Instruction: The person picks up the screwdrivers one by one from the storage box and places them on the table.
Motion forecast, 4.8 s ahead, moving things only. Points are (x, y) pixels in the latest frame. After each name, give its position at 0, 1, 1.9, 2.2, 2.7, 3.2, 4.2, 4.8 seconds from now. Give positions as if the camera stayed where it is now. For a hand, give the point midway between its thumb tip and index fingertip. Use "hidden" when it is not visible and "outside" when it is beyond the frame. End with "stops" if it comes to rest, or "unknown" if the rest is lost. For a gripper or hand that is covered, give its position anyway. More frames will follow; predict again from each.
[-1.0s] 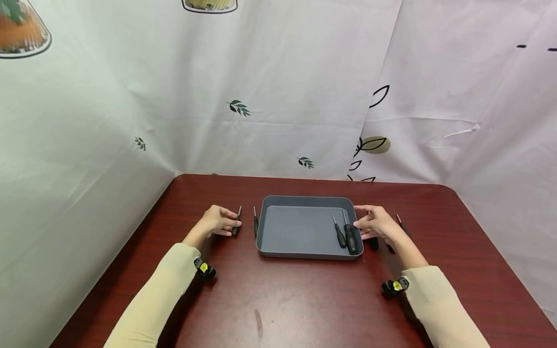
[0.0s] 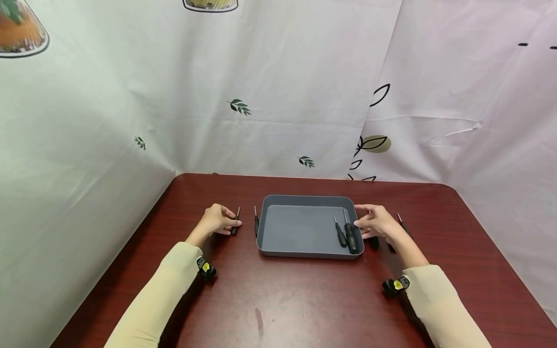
small black screwdriver: (236, 223) (248, 222) stops
left hand: (232, 223) (231, 221) (242, 216) (251, 215) (261, 217) (273, 219) (307, 225) (324, 226)

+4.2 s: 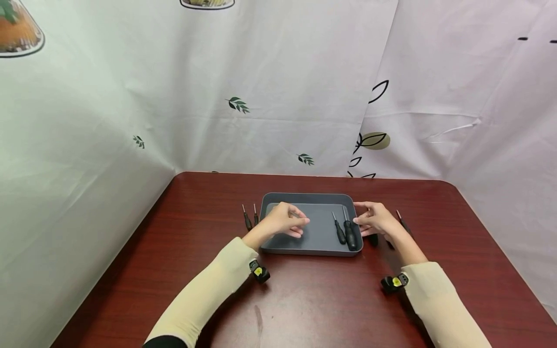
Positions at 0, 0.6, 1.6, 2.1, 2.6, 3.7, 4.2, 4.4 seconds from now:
left hand: (305, 223) (323, 224) (336, 228) stops

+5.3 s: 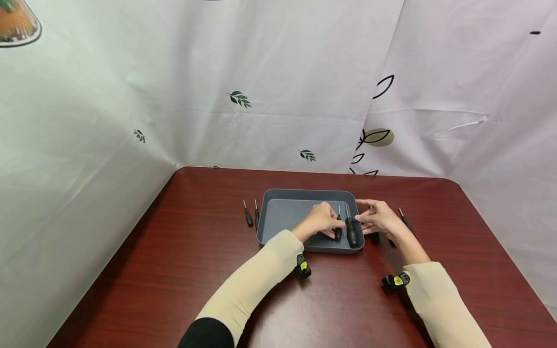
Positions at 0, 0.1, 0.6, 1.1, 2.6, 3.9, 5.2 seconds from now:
small black screwdriver: (339, 226) (338, 225) (337, 222) (333, 221) (310, 208) hidden (273, 199)
left hand: (338, 227) (338, 227) (338, 224) (334, 221) (309, 208) unknown

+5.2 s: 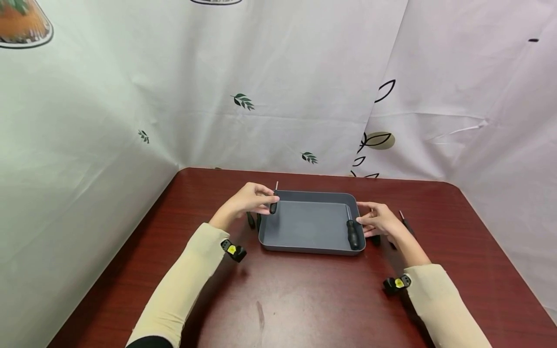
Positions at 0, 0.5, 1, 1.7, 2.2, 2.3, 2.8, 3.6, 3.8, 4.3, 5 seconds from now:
small black screwdriver: (275, 200) (267, 199) (257, 199) (244, 201) (238, 203) (237, 203) (234, 206) (233, 210) (234, 211) (233, 214) (233, 216)
left hand: (272, 198) (263, 198) (252, 197) (239, 198) (232, 201) (231, 201) (228, 204) (228, 209) (229, 210) stops

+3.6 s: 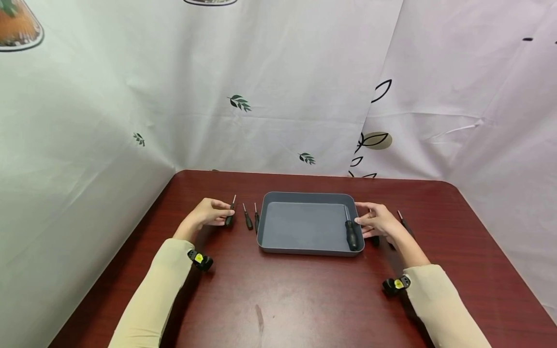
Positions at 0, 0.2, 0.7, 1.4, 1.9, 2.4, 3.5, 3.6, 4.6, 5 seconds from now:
left hand: (225, 211) (226, 213) (226, 215) (226, 217) (226, 216) (225, 215) (230, 211) (231, 210) (252, 211) (261, 212)

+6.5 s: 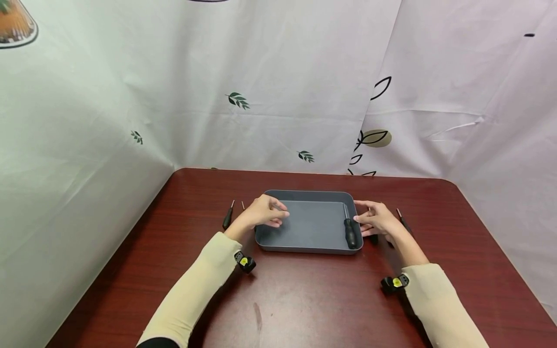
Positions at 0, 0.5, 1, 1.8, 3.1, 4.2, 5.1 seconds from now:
left hand: (284, 215) (291, 217) (298, 218) (314, 221) (330, 223) (340, 224) (345, 227)

